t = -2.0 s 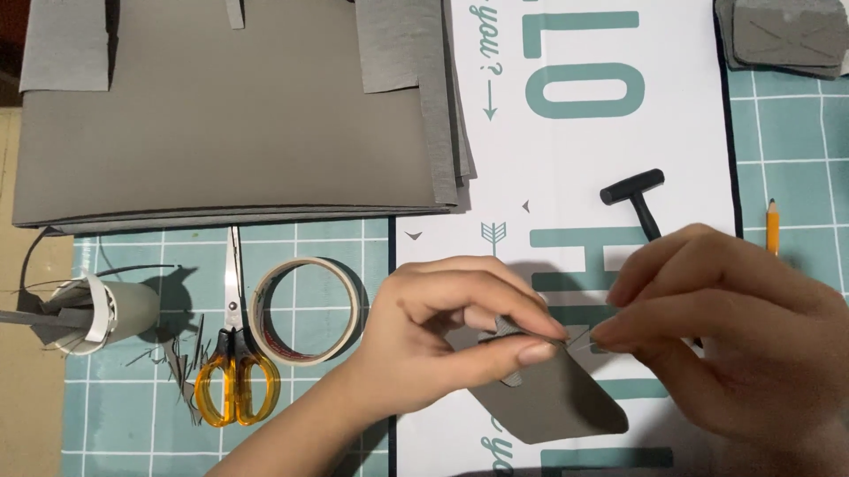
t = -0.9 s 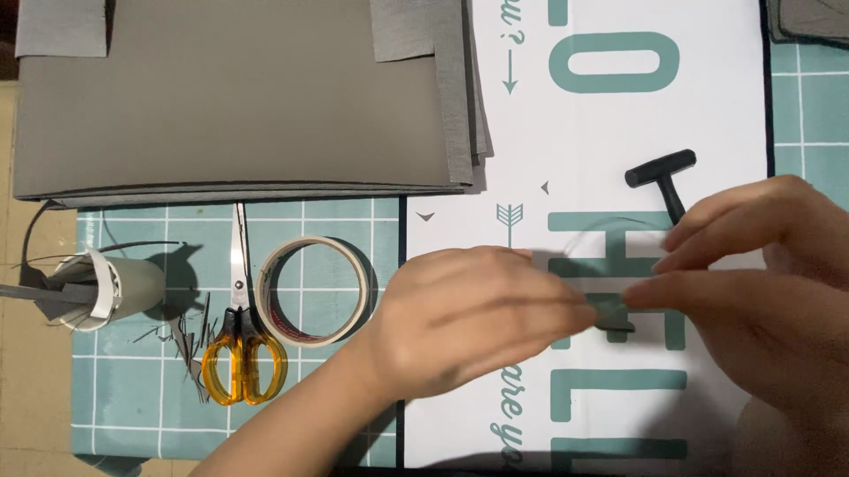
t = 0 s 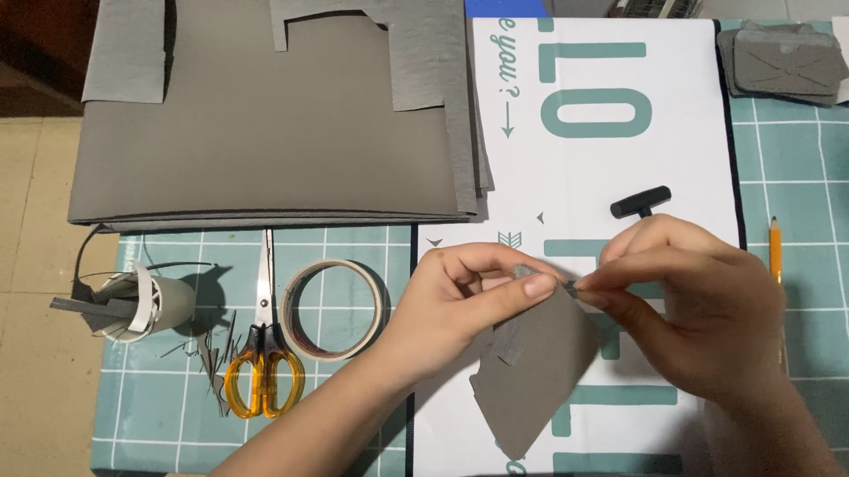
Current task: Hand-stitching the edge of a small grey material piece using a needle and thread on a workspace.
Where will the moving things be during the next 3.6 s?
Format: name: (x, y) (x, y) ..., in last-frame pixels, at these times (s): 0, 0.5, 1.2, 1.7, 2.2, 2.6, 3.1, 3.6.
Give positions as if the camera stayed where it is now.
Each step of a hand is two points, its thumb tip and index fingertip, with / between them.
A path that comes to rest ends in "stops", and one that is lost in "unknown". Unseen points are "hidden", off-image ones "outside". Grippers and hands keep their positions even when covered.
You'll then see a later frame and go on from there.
small grey material piece: (533, 360) (525, 343) (537, 366) (544, 378) (540, 350) (540, 351) (547, 345) (540, 336)
sewing needle with thread: (569, 284) (560, 267) (567, 290) (565, 298) (550, 268) (551, 274) (549, 272) (550, 260)
left hand: (544, 285)/(554, 285) (535, 268)/(539, 271) (554, 295)/(553, 295) (551, 305)/(546, 302) (532, 279)/(530, 279) (536, 281)/(534, 278) (538, 282)/(534, 279) (542, 278)/(542, 276)
right hand: (583, 292)/(591, 286) (581, 273)/(577, 278) (578, 288)/(583, 297) (576, 296)/(583, 308) (572, 290)/(559, 275) (562, 274)/(561, 277) (559, 284)/(557, 279) (551, 285)/(559, 271)

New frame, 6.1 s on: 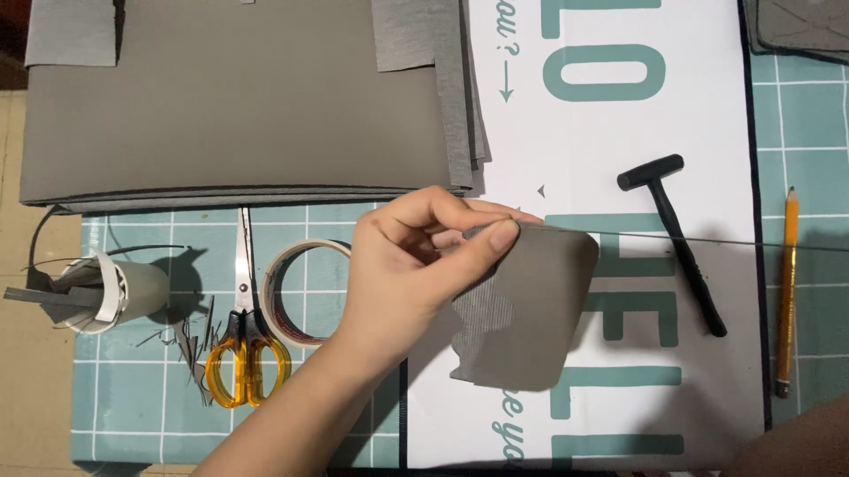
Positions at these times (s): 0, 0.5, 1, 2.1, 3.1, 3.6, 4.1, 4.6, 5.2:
small grey material piece: (525, 305) (559, 284) (579, 303) (570, 301) (569, 303) (574, 304) (575, 304) (592, 248) (569, 230)
sewing needle with thread: hidden (651, 240) (622, 259) (586, 264) (578, 254) (580, 257) (579, 259) (581, 278) (563, 254)
left hand: (506, 232)/(492, 243) (504, 232)/(518, 224) (556, 276)/(551, 276) (544, 263)/(544, 233) (544, 260)/(541, 234) (547, 264)/(545, 238) (552, 264)/(549, 241) (544, 301)/(569, 271) (529, 278)/(555, 251)

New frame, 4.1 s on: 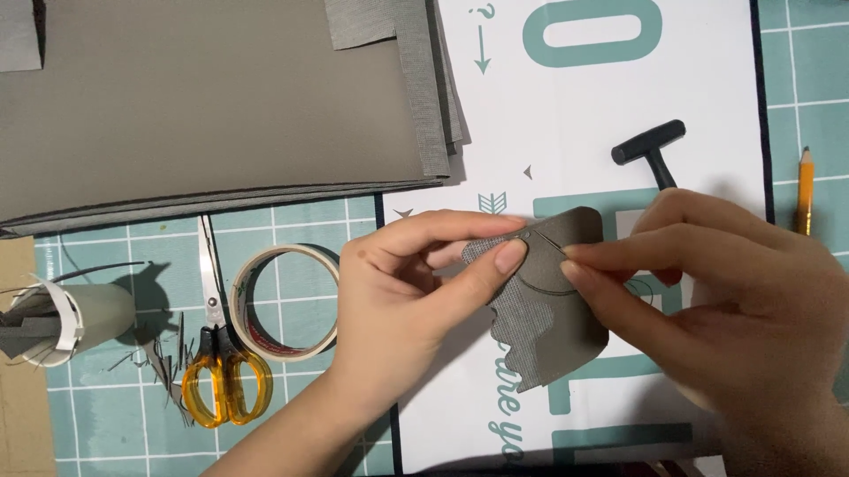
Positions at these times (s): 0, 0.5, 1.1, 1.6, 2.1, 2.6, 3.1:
small grey material piece: (544, 298) (556, 236) (521, 220) (550, 249) (535, 305) (611, 326) (573, 389)
sewing needle with thread: (552, 244) (551, 268) (532, 240) (534, 224) (576, 237) (614, 218) (661, 198)
left hand: (516, 255)/(513, 228) (505, 300)/(529, 265) (477, 281)/(508, 246) (518, 256)/(521, 238) (544, 277)/(553, 256) (587, 372)/(613, 336) (563, 312)/(570, 304)
right hand: (566, 257)/(585, 249) (556, 277)/(578, 268) (553, 270)/(558, 266) (570, 225)/(563, 202) (581, 216)/(576, 220) (612, 211)/(611, 193) (749, 73)/(757, 83)

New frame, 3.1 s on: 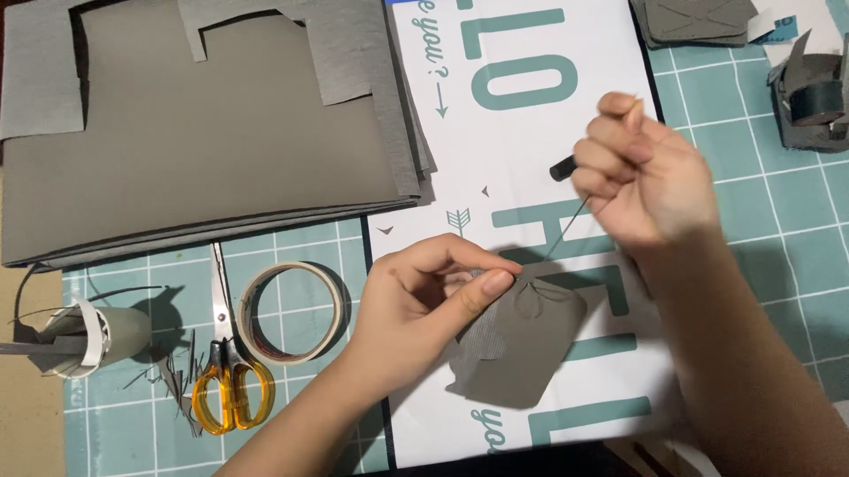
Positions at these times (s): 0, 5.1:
small grey material piece: (517, 339) (525, 300)
sewing needle with thread: (584, 201) (571, 350)
left hand: (504, 280)/(511, 276) (494, 320)/(525, 326)
right hand: (626, 107)/(630, 113) (587, 357)/(579, 314)

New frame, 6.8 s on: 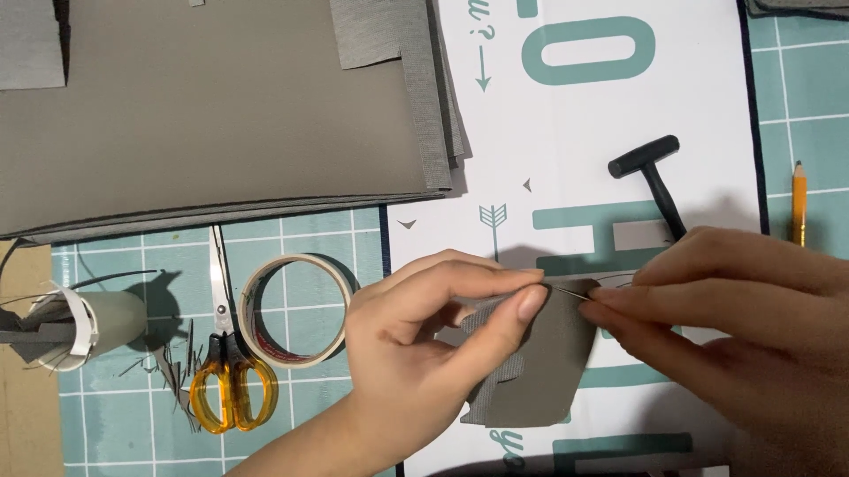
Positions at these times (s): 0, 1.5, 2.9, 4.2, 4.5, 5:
small grey material piece: (533, 352) (512, 374) (561, 417) (480, 235) (455, 250) (522, 324)
sewing needle with thread: (568, 291) (611, 451) (583, 340) (649, 316) (661, 276) (564, 265)
left hand: (537, 296)/(532, 284) (544, 436)/(564, 453) (567, 349)/(552, 337) (447, 203)/(453, 204) (419, 191)/(417, 207) (504, 268)/(488, 277)
right hand: (596, 322)/(595, 289) outside/(628, 445) (589, 347)/(596, 351) outside/(821, 457) outside (615, 279)/(625, 253)

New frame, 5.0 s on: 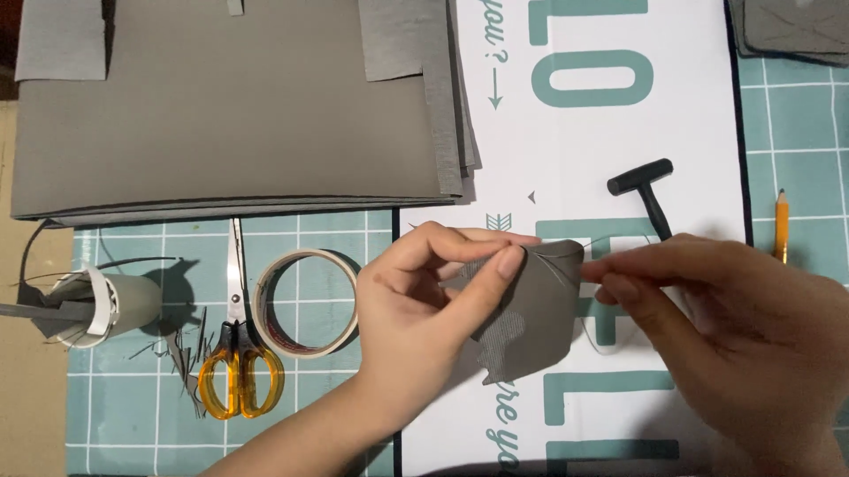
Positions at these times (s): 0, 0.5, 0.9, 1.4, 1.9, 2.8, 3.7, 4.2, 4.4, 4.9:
small grey material piece: (525, 311) (534, 303) (531, 304) (552, 255) (552, 266) (563, 259) (608, 301) (589, 306) (618, 340) (574, 375)
sewing needle with thread: (564, 265) (557, 270) (557, 268) (561, 271) (557, 290) (546, 258) (587, 264) (592, 242) (598, 265) (644, 250)
left hand: (512, 261)/(496, 269) (519, 276)/(504, 280) (517, 274)/(499, 279) (529, 294)/(528, 290) (523, 312)/(549, 314) (510, 289)/(533, 280) (563, 304)/(575, 313) (559, 308)/(572, 314) (609, 368)/(601, 364) (577, 314)/(570, 303)
right hand: (609, 279)/(619, 256) (585, 283)/(597, 277) (584, 281)/(591, 274) (588, 278)/(586, 272) (569, 300)/(574, 283) (558, 277)/(558, 269) (585, 234)/(584, 253) (569, 259)/(592, 267) (576, 255)/(600, 259) (698, 166)/(719, 148)

